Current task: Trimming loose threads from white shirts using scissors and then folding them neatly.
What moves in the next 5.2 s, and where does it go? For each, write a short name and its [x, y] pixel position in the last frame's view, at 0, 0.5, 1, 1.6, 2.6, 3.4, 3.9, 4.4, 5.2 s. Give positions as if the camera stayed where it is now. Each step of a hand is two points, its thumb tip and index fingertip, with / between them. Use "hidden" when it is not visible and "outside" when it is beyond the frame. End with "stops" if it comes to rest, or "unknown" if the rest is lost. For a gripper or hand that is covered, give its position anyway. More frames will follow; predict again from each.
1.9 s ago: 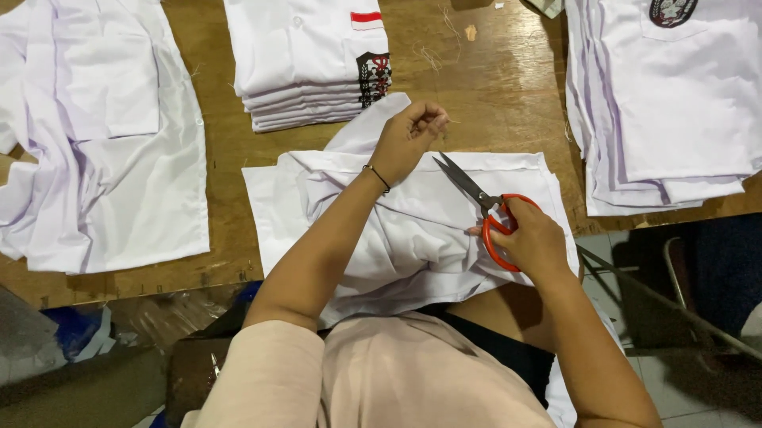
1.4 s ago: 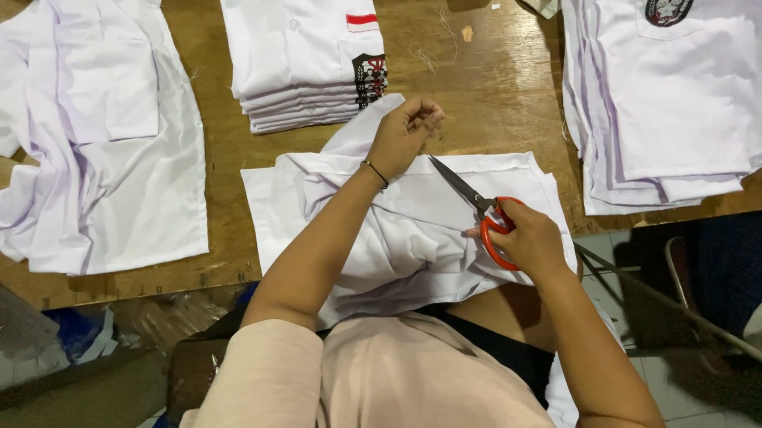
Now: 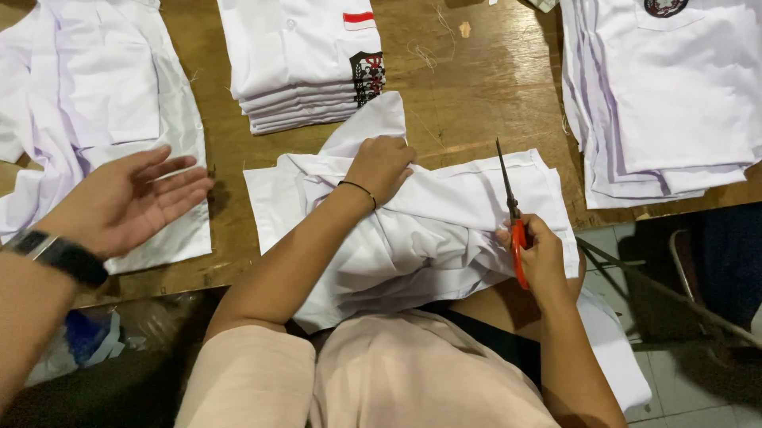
red-handled scissors: [513, 209] [496, 220] [490, 222] [489, 225] [493, 230] [471, 235] [455, 231] [452, 224] [451, 219]
left hand: [409, 170]/[411, 164] [413, 159]/[410, 161] [414, 170]/[417, 168] [400, 167]/[404, 165] [407, 175]/[405, 168] [425, 156]/[420, 166] [422, 163]/[419, 170] [421, 172]/[418, 176] [381, 135]/[383, 146]
right hand: [492, 232]/[505, 227] [481, 240]/[488, 234] [478, 245]/[483, 241] [478, 246]/[481, 246] [497, 246]/[477, 250] [494, 234]/[451, 272] [486, 233]/[448, 268] [483, 219]/[458, 269] [451, 248]/[464, 219]

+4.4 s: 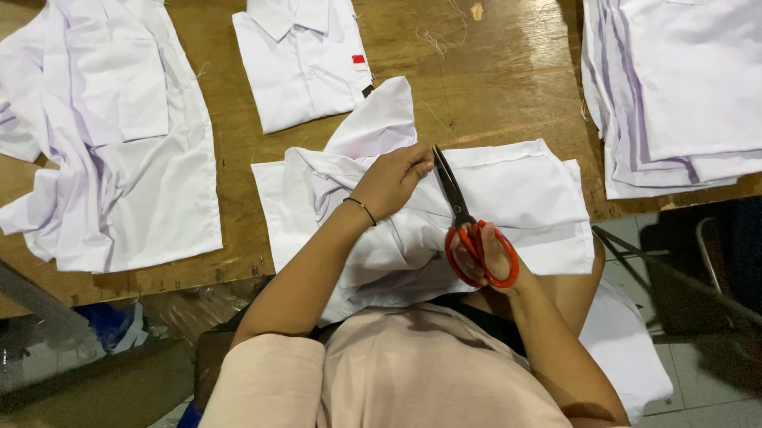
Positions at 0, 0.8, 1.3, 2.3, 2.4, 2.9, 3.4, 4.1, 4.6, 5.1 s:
red-handled scissors: [464, 219] [463, 212] [440, 204] [507, 197] [520, 196] [542, 206] [538, 210] [540, 211] [549, 213] [555, 209]
left hand: [431, 164]/[429, 168] [390, 127]/[392, 138] [392, 133]/[394, 140] [416, 100]/[413, 101] [430, 94]/[425, 104] [421, 85]/[454, 59] [389, 159]/[404, 159] [416, 130]/[413, 131] [456, 64]/[441, 93] [496, 158]/[501, 138]
right hand: [497, 213]/[470, 265] [464, 243]/[477, 212] [442, 233]/[461, 206] [484, 222]/[510, 207] [500, 221]/[522, 219] [524, 229]/[538, 232] [513, 235]/[532, 227] [516, 238]/[533, 230] [529, 236]/[542, 232] [536, 231]/[548, 230]

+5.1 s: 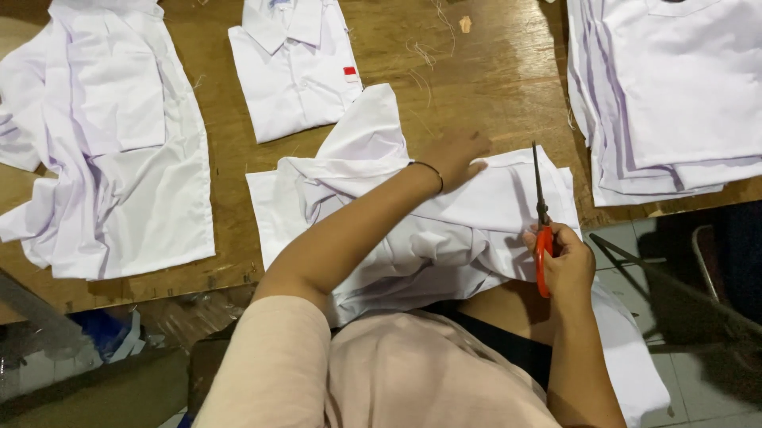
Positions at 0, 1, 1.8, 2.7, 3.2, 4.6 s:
red-handled scissors: [543, 214] [494, 101] [485, 105] stops
white collared shirt: [417, 232] [408, 220] [405, 220] [409, 216] [400, 223] [408, 249]
left hand: [486, 164]/[491, 144] [480, 167]/[483, 161] [481, 154]/[481, 153] [478, 142]/[473, 155] [476, 162]/[472, 156] [304, 201]/[289, 175]
right hand: [525, 236]/[538, 235] [502, 123]/[507, 95] [510, 135]/[510, 110] [573, 137]/[573, 147] [537, 140]/[520, 138] [527, 175]/[534, 158]

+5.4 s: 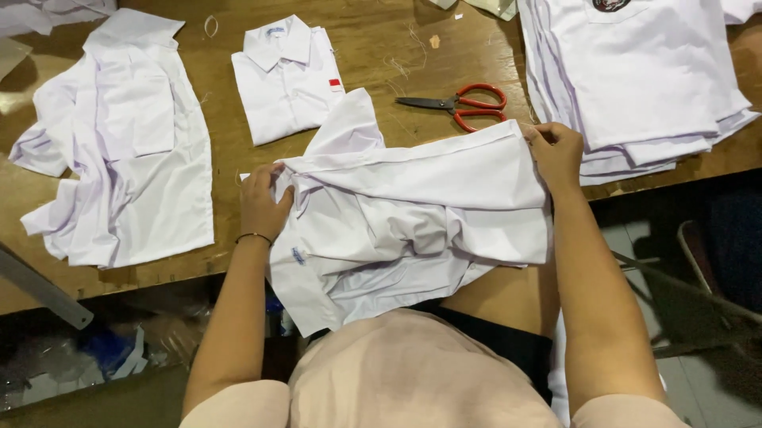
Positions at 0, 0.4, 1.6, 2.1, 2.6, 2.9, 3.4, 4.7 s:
red-handled scissors: [452, 105] [452, 105] [454, 104] [482, 85] [574, 180] [566, 177] [563, 177] [552, 167]
left hand: [292, 189]/[282, 166] [445, 166]/[459, 146] [514, 141]/[515, 143] [508, 136]/[506, 144] [504, 129]/[506, 130] [504, 128]/[508, 126] [507, 124]/[508, 126] [512, 128]/[508, 132]
right hand: [526, 130]/[531, 128] [523, 124]/[526, 124] [473, 112]/[471, 96] [489, 103]/[504, 91] [574, 205]/[597, 177] [569, 198]/[590, 172] [561, 196]/[585, 173] [552, 183]/[573, 167]

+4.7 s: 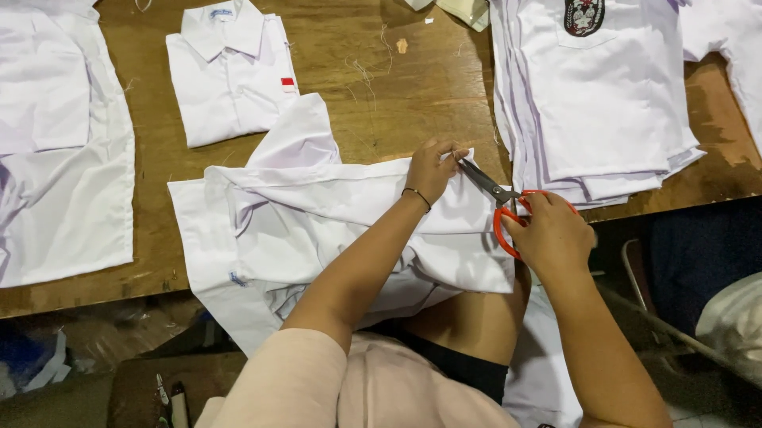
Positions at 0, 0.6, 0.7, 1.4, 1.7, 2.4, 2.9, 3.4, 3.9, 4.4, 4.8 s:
red-handled scissors: [506, 199] [509, 200] [511, 197] [520, 204] [512, 202] [441, 118] [425, 109] [417, 105] stops
left hand: [469, 153]/[465, 156] [466, 151]/[464, 155] [456, 149]/[464, 150] [413, 116]/[415, 114] [345, 92]/[361, 36] [232, 161]/[228, 156] [162, 168]/[179, 177] [159, 313]/[161, 308] [219, 257]/[225, 266] [230, 253]/[235, 261] [219, 251]/[226, 262]
right hand: [504, 218]/[526, 202] [511, 220]/[530, 207] [514, 219]/[536, 201] [513, 231]/[534, 213] [511, 226]/[520, 215] [447, 139]/[456, 115] [430, 128]/[437, 108] [424, 121]/[432, 105] [427, 129]/[436, 108] stops

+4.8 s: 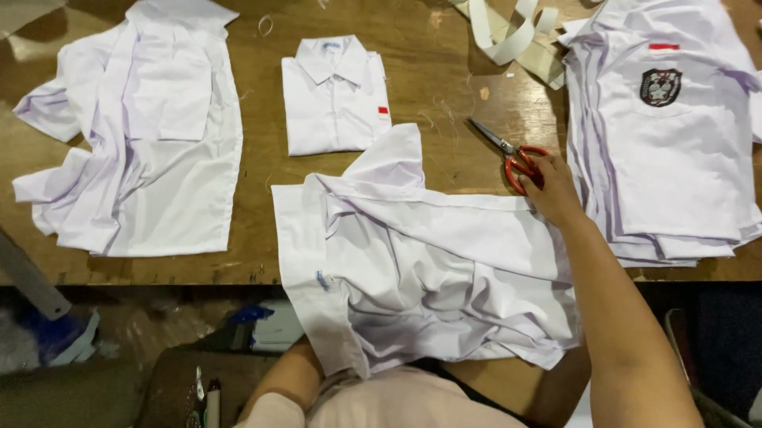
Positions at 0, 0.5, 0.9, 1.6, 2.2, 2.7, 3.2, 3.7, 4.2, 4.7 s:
white collared shirt: [424, 266] [421, 264] [426, 266] [444, 254] [462, 248] [459, 246] [441, 261] stops
left hand: [293, 262]/[296, 273] [282, 311]/[283, 326] [289, 243]/[268, 226] [324, 248]/[284, 208] [283, 204]/[289, 204] [289, 192]/[281, 213] [317, 209]/[315, 186] [395, 242]/[390, 217] [394, 242]/[390, 217] [399, 234]/[399, 229]
right hand: [520, 180]/[528, 160] [510, 207]/[510, 192] [521, 225]/[534, 202] [601, 200]/[610, 205] [663, 181]/[676, 185] [644, 175]/[656, 185] [588, 184]/[602, 176] [411, 227]/[407, 218] [403, 228]/[401, 229] [404, 225]/[410, 228]

